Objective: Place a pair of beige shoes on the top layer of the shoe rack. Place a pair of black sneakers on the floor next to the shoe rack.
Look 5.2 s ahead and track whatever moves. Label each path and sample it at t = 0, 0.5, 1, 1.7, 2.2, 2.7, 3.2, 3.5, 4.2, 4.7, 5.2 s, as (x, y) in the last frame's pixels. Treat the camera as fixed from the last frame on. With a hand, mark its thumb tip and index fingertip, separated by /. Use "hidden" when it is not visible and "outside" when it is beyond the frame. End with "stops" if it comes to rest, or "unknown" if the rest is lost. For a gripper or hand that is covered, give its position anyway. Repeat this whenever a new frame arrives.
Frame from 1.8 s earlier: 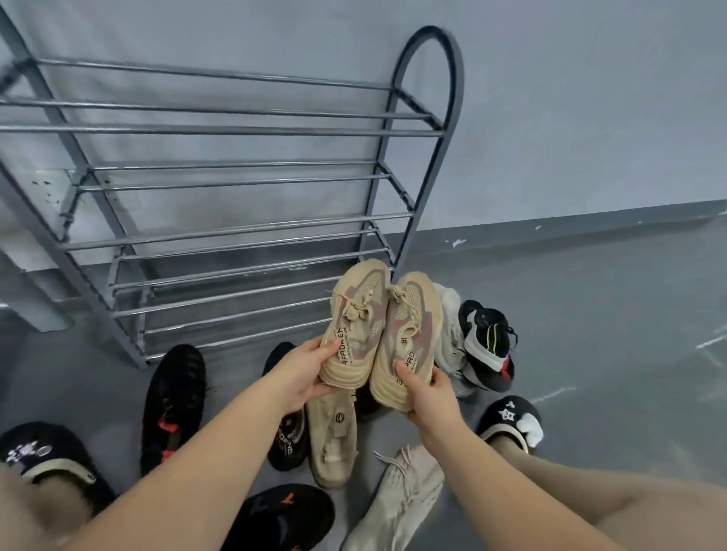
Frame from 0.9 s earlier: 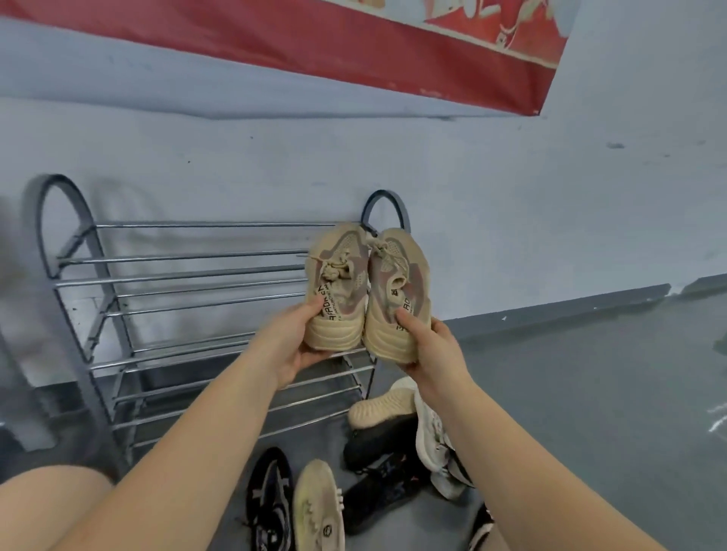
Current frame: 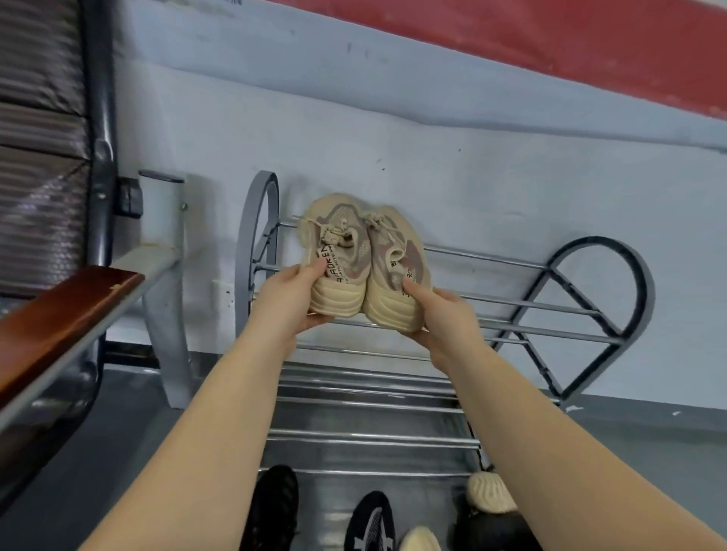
left hand: (323, 257)/(330, 270) (313, 242)/(321, 267) (318, 247)/(301, 251) (439, 473)/(432, 397) outside/(445, 496) outside/(567, 549) outside outside outside outside outside
right hand: (400, 279)/(401, 286) (392, 269)/(394, 279) (404, 266)/(401, 284) (437, 477)/(458, 419) outside/(538, 531) outside outside outside outside outside outside

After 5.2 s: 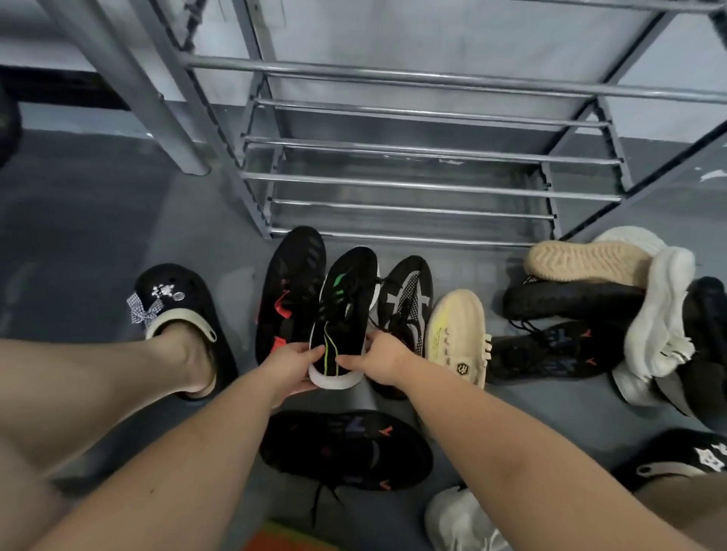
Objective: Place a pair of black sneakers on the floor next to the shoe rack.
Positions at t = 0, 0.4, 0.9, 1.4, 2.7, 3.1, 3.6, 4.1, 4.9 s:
black sneaker with green stripes: (344, 317) (347, 318) (350, 291) stops
black sneaker with red heel tab: (704, 350) (704, 350) (704, 350) (704, 350) (720, 354) (676, 351) (480, 328) (388, 331) (351, 308)
left hand: (324, 348)/(330, 352) (350, 350)/(333, 323) (453, 375)/(461, 328) (584, 357)/(597, 312) outside/(695, 392) (672, 367)/(662, 376) (458, 357)/(465, 370) (364, 371)/(376, 383) (317, 329)/(317, 327)
right hand: (335, 360)/(348, 340) (381, 356)/(388, 311) (507, 383)/(518, 337) (692, 382)/(722, 354) (703, 398)/outside (714, 383)/(675, 384) (485, 363)/(476, 366) (385, 357)/(386, 373) (344, 343)/(348, 344)

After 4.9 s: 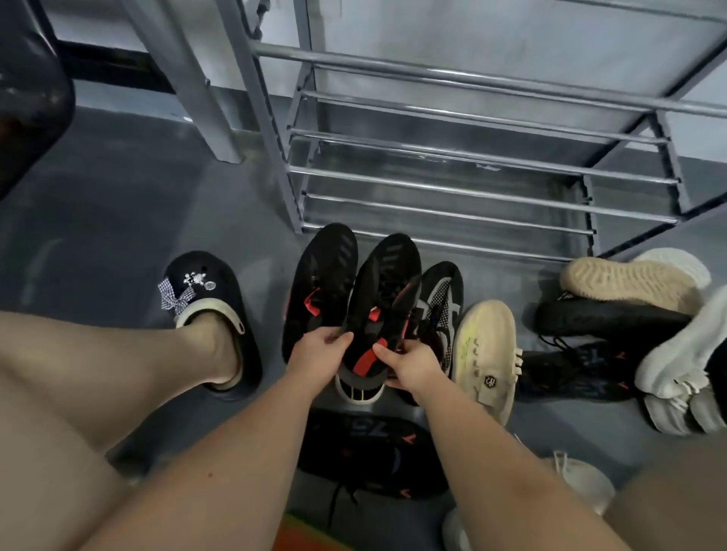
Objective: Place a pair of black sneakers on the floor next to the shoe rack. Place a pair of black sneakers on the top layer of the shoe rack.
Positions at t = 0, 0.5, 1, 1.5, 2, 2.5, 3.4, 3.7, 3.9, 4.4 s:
black sneaker with red heel tab: (381, 310) (377, 311) (405, 321) (483, 331) (678, 387) outside outside outside outside outside
black sneaker with red heel tab: (319, 290) (320, 292) (331, 302) (408, 306) (562, 323) outside outside outside outside outside
left hand: (348, 330)/(346, 327) (322, 332)/(288, 350) (321, 335)/(314, 355) (384, 342)/(377, 367) (541, 355)/(519, 390) outside outside unknown
right hand: (374, 345)/(377, 346) (370, 344)/(380, 342) (415, 345)/(413, 343) (494, 369)/(480, 363) (705, 442)/(656, 428) outside unknown

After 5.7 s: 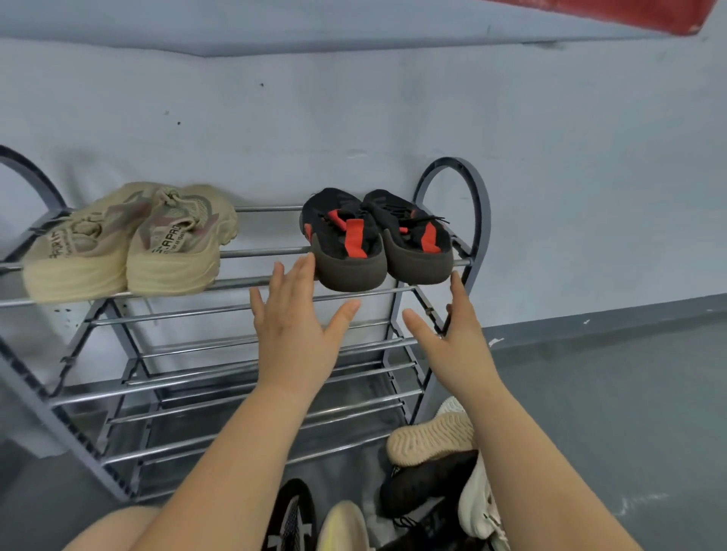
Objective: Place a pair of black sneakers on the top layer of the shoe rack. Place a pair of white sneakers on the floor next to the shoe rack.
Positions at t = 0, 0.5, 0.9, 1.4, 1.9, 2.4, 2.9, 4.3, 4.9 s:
white sneaker: (478, 502) (478, 502) (478, 502) (478, 502) (478, 502) (490, 468) (443, 490) outside outside
left hand: (355, 294)/(309, 248) (409, 434)/(384, 361) (412, 503)/(411, 429) (425, 513)/(423, 454) (468, 522)/(462, 474) (479, 508)/(462, 497) (423, 529)/(430, 535) outside outside
right hand: (403, 308)/(452, 264) (405, 453)/(437, 381) (483, 507)/(494, 437) (502, 512)/(516, 462) (503, 541)/(512, 499) (505, 527)/(509, 500) (434, 514)/(467, 488) outside outside

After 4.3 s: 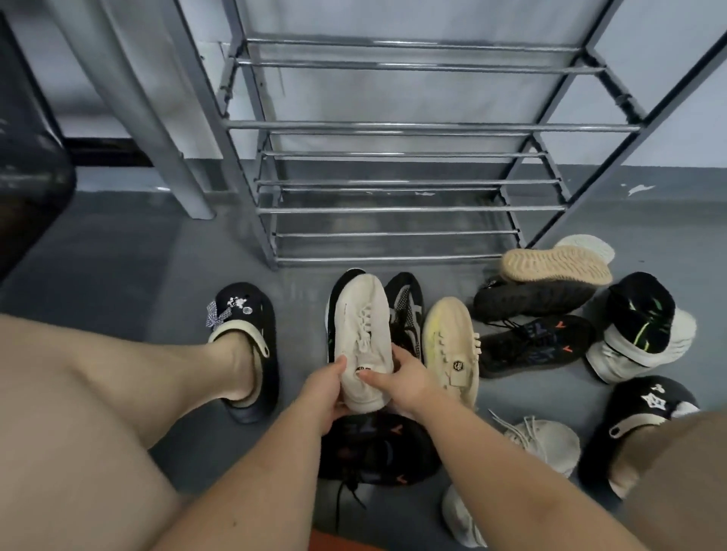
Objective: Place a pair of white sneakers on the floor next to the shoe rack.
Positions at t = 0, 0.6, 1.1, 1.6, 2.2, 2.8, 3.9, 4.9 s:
white sneaker: (363, 341) (310, 335) (297, 327) (300, 332) stops
off-white knit sneaker with loose laces: (528, 466) (528, 466) (528, 466) (528, 466) (528, 466) (505, 478) (411, 368) (387, 333)
left hand: (348, 358)/(356, 370) (284, 351)/(291, 365) (281, 334)/(275, 345) (356, 373)/(341, 337) (479, 441)/(482, 401) (512, 450)/(503, 437) (400, 328)/(400, 337) (358, 343)/(368, 346)
right hand: (348, 377)/(368, 348) (312, 368)/(328, 347) (306, 353)/(304, 345) (403, 394)/(409, 347) (537, 471)/(557, 429) (555, 434)/(573, 426) (470, 291)/(471, 300) (395, 322)/(395, 343)

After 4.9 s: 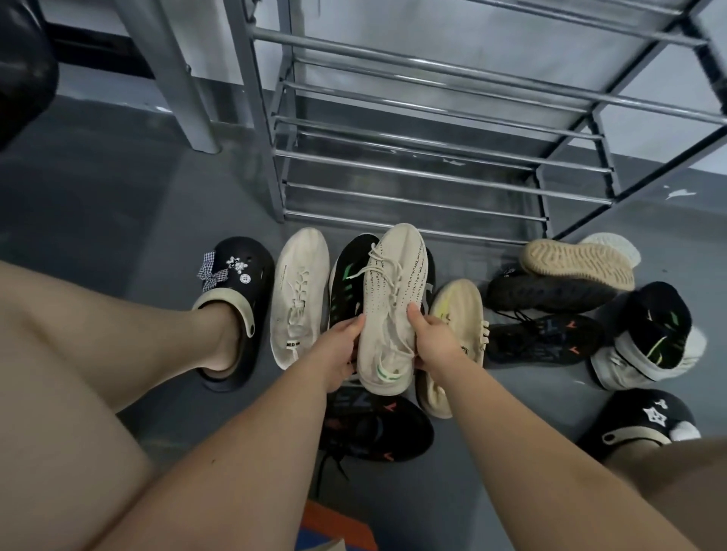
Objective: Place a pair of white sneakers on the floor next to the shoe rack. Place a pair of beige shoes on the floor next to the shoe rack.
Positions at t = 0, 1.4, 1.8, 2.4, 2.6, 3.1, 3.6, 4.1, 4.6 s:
off-white knit sneaker with loose laces: (393, 308) (337, 277) stops
beige shoe with ribbed tan sole: (577, 264) (577, 264) (577, 264) (574, 264) (572, 266) (571, 273) (574, 286) (543, 295) (551, 285)
left hand: (365, 316)/(374, 320) (499, 361)/(497, 326) (574, 324)/(572, 289) (535, 261)/(519, 237) (531, 258)/(512, 247) (535, 259)/(520, 258) (548, 265)/(534, 257) (552, 268)/(553, 239) (585, 268)/(616, 224)
right hand: (407, 300)/(403, 321) (529, 388)/(544, 367) (608, 339)/(629, 316) (578, 259)/(590, 247) (561, 257)/(575, 242) (556, 249)/(570, 243) (564, 261)/(581, 253) (556, 281)/(578, 273) (572, 302)/(613, 288)

